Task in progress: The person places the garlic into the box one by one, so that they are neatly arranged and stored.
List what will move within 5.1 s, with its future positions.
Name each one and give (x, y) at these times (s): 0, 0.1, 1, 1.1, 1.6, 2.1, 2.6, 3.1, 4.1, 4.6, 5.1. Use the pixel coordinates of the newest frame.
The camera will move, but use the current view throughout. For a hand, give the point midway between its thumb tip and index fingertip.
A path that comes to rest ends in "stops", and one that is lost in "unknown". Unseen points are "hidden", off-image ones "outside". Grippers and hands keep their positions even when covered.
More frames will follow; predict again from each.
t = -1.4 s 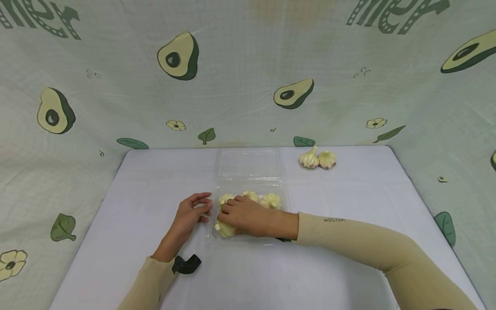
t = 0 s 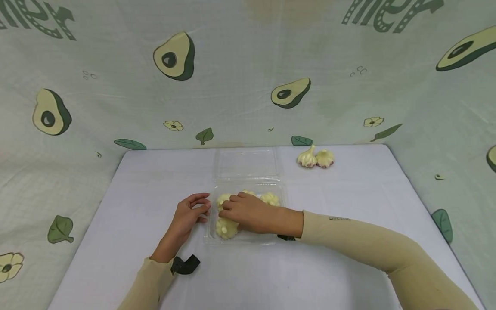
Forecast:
white garlic bulb: (325, 159) (325, 159) (325, 159) (325, 159) (325, 159) (325, 159) (325, 159) (325, 159) (331, 157) (327, 157) (301, 175)
right hand: (230, 225) (232, 225) (294, 183) (306, 177) (334, 165) (336, 160) (333, 158) (330, 158) (335, 157) (331, 158) (304, 177)

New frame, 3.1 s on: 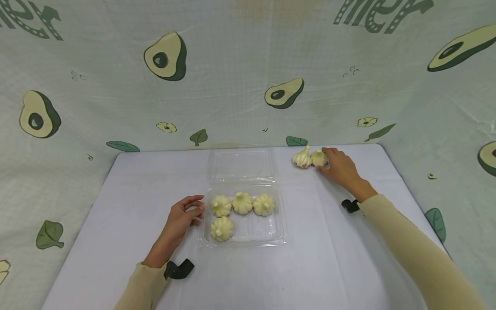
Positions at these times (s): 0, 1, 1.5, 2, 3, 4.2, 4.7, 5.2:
white garlic bulb: (319, 159) (325, 157) (320, 158) (295, 175) (255, 216) (244, 225) stops
right hand: (324, 158) (330, 157) (325, 159) (298, 177) (256, 219) (247, 229) stops

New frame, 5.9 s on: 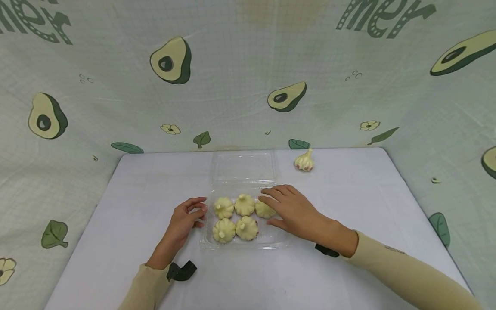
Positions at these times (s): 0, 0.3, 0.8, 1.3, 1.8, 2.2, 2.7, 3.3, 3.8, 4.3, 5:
white garlic bulb: (304, 162) (304, 162) (304, 162) (304, 162) (304, 162) (304, 162) (305, 161) (303, 163) (302, 170) (299, 180) (286, 210)
right hand: (265, 214) (281, 204) (303, 186) (316, 175) (318, 167) (314, 163) (310, 162) (308, 165) (308, 171) (301, 183) (287, 214)

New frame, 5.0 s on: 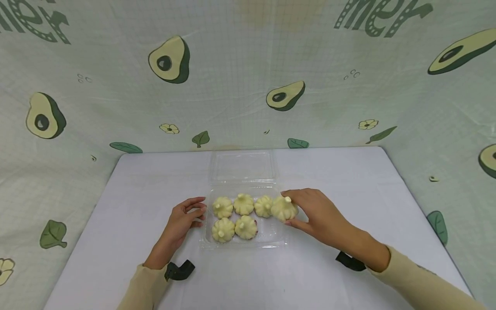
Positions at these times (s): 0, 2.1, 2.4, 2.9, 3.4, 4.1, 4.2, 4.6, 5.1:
white garlic bulb: (284, 208) (271, 227) (269, 225) stops
right hand: (286, 213) (271, 229) (270, 228) (269, 227) (268, 228) (268, 229) (268, 229) (271, 228) (275, 226)

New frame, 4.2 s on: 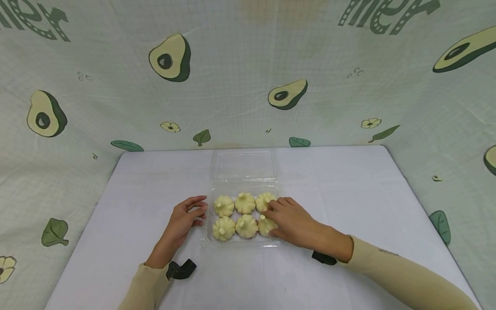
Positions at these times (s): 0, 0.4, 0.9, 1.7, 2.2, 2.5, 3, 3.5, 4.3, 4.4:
right hand: (269, 228) (273, 228) (276, 225) (285, 203) (285, 194) (286, 187) (285, 180) (282, 177) stops

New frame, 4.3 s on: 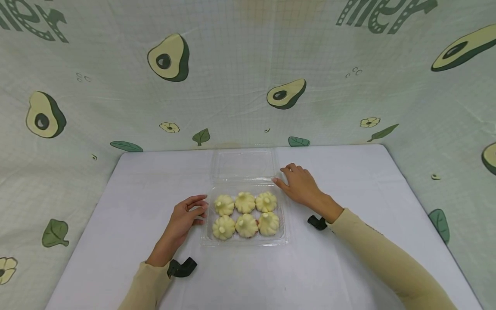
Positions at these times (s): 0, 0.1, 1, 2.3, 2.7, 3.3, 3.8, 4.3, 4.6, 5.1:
right hand: (280, 176) (280, 176) (281, 176) (283, 177) (283, 179) (284, 180) (287, 186) stops

